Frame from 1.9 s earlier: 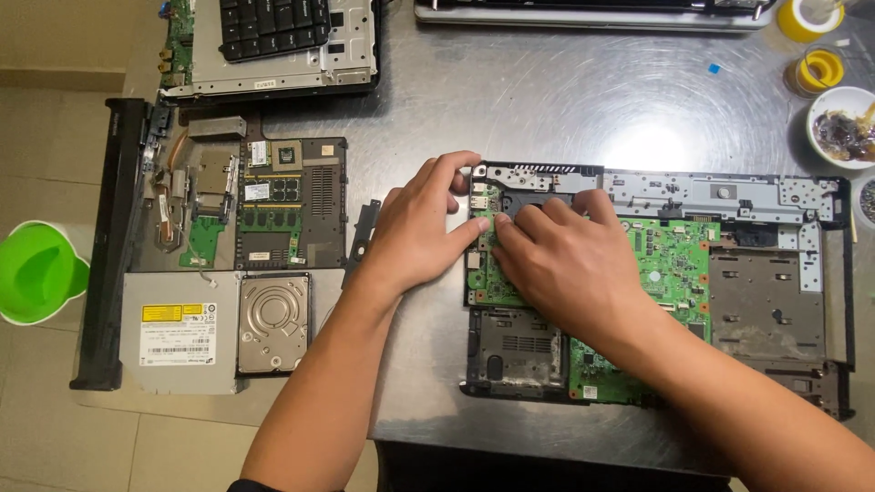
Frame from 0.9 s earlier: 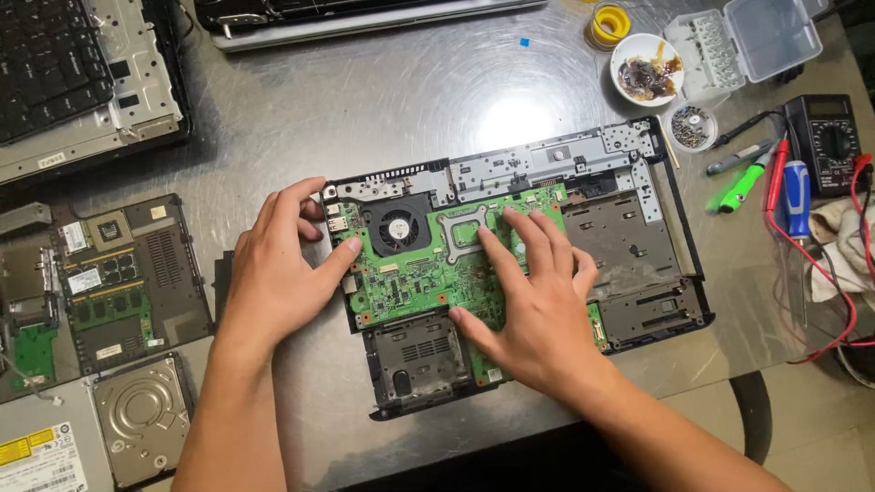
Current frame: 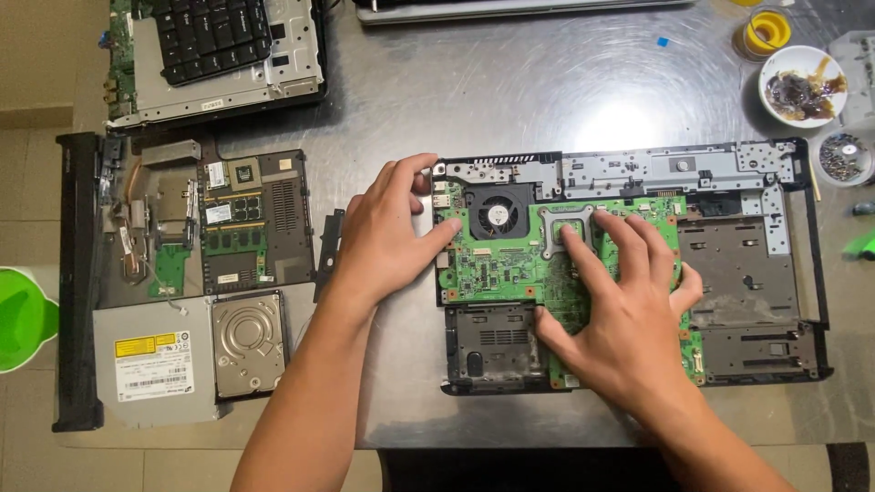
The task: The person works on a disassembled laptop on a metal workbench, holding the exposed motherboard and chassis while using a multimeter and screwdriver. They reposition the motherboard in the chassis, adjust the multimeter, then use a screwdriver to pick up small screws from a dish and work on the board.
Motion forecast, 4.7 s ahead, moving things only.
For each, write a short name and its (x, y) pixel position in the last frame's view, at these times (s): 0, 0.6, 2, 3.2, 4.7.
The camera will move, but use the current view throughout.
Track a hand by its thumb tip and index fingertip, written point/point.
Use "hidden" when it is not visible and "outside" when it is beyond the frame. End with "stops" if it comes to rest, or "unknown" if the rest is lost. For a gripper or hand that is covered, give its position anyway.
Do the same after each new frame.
left hand: (454, 223)/(434, 163) (453, 224)/(435, 163) (452, 221)/(430, 163) (469, 241)/(437, 160) (482, 262)/(431, 150)
right hand: (535, 316)/(562, 233) (535, 313)/(555, 235) (575, 296)/(588, 223) (522, 306)/(526, 246) (622, 339)/(642, 269)

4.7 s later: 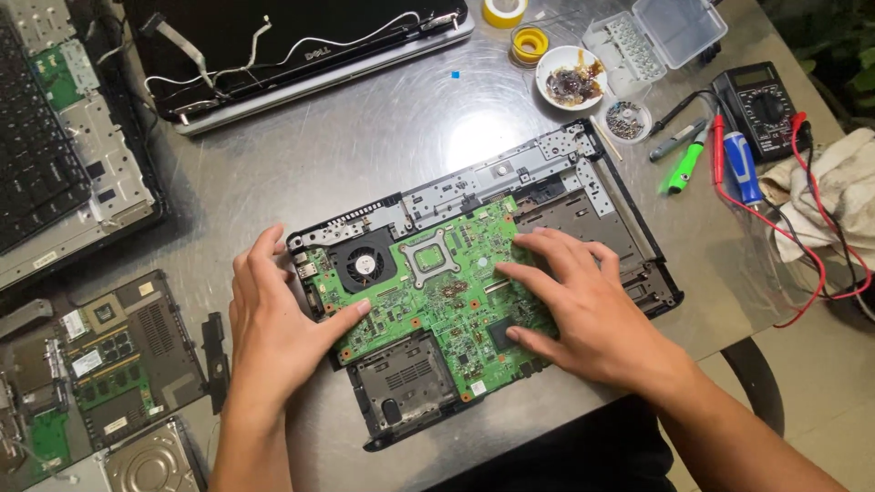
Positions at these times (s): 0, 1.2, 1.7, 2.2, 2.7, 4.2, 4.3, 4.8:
left hand: (366, 311)/(279, 229) (373, 309)/(314, 230) (370, 310)/(319, 237) (359, 293)/(324, 238) (447, 379)/(448, 300) stops
right hand: (512, 333)/(501, 267) (483, 338)/(446, 258) (446, 341)/(415, 276) (454, 329)/(424, 262) (539, 376)/(526, 303) (519, 370)/(525, 384) stops

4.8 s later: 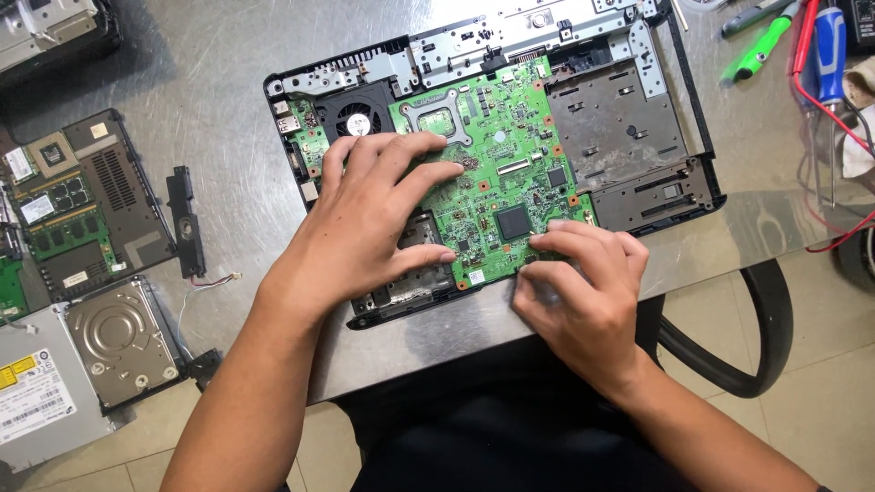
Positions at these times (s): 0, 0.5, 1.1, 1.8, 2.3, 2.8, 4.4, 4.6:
left hand: (453, 262)/(454, 168) (460, 286)/(476, 186) (458, 283)/(472, 182) (460, 282)/(469, 181) (460, 282)/(469, 182) (461, 282)/(468, 182) (350, 134)/(284, 59) (349, 130)/(290, 63)
right hand: (521, 265)/(527, 276) (523, 271)/(525, 272) (525, 265)/(529, 272) (521, 262)/(524, 272) (517, 266)/(524, 274) (523, 265)/(529, 274) (707, 307)/(644, 340) unknown

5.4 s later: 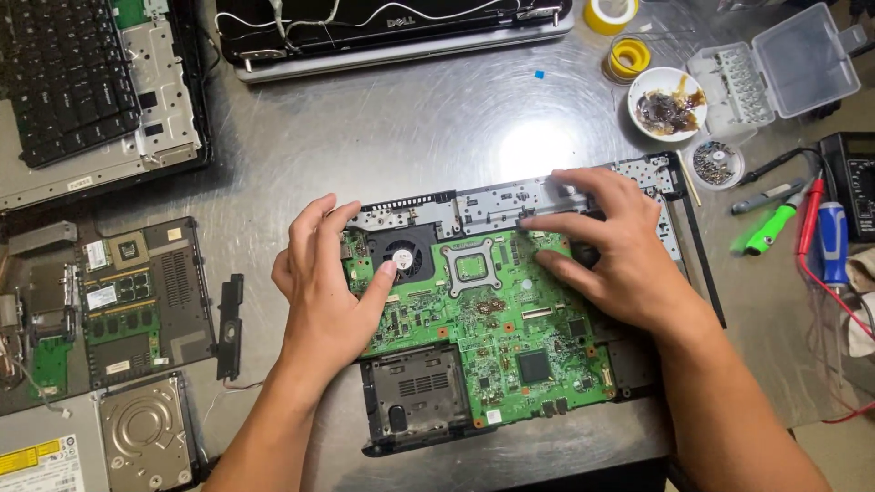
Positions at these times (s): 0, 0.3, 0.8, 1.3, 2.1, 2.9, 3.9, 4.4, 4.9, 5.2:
blue and white handled screwdriver: (834, 254) (834, 254) (834, 254) (834, 254) (834, 254) (842, 254) outside outside (664, 297) (547, 336)
left hand: (386, 270)/(358, 210) (399, 278)/(364, 209) (399, 277)/(366, 213) (394, 273)/(349, 205) (406, 287)/(362, 214) (406, 288)/(365, 216) (405, 290)/(365, 217) (408, 288)/(369, 216) (356, 242)/(305, 196) (342, 238)/(288, 194)
right hand: (540, 263)/(524, 225) (533, 259)/(516, 236) (582, 212)/(582, 187) (860, 134)/(874, 117) (762, 262)/(749, 232) (813, 269)/(840, 249) outside outside (592, 269)/(616, 269) (504, 331)/(514, 299)

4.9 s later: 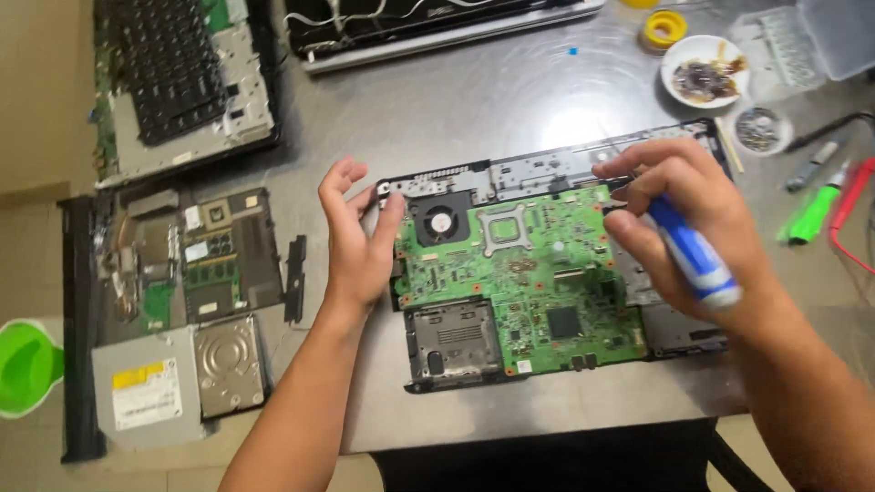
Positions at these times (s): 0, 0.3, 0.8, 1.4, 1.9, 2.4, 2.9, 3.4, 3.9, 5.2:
blue and white handled screwdriver: hidden (432, 270) (359, 204) (378, 182) (393, 249) (832, 155) outside outside outside (282, 73)
left hand: (398, 202)/(355, 164) (385, 197)/(341, 161) (321, 193)/(313, 175) (343, 201)/(331, 184) (350, 200)/(341, 185) (420, 216)/(379, 178) (419, 228)/(381, 180) (428, 230)/(389, 182) (426, 232)/(384, 182) (471, 266)/(471, 233)
right hand: (611, 218)/(634, 217) (531, 288)/(541, 256) (531, 290)/(526, 246) (527, 291)/(521, 249) (524, 282)/(519, 238) (850, 93)/(857, 95) outside (871, 55)/outside (857, 58)/(869, 73) (563, 166)/(564, 176)

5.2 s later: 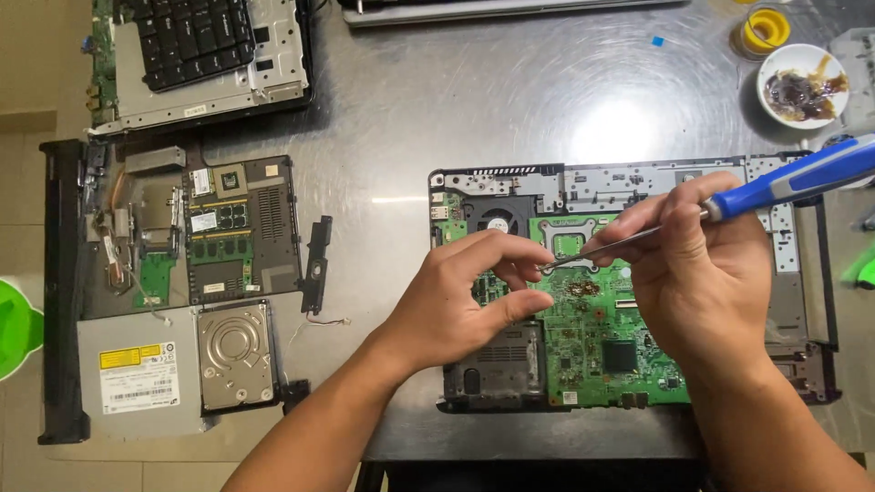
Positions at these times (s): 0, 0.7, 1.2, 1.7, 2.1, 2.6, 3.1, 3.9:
blue and white handled screwdriver: (759, 193) (729, 206) (730, 211) (863, 204) outside outside outside outside
left hand: (548, 301)/(549, 261) (542, 281)/(536, 270) (539, 285)/(528, 272) (532, 283)/(521, 277) (567, 288)/(556, 285) (839, 176)/(844, 160) (833, 159)/(853, 140) (806, 138)/(808, 145)
right hand: (682, 203)/(673, 213) (650, 214)/(649, 228) (646, 223)/(646, 230) (750, 210)/(736, 213) outside outside outside outside

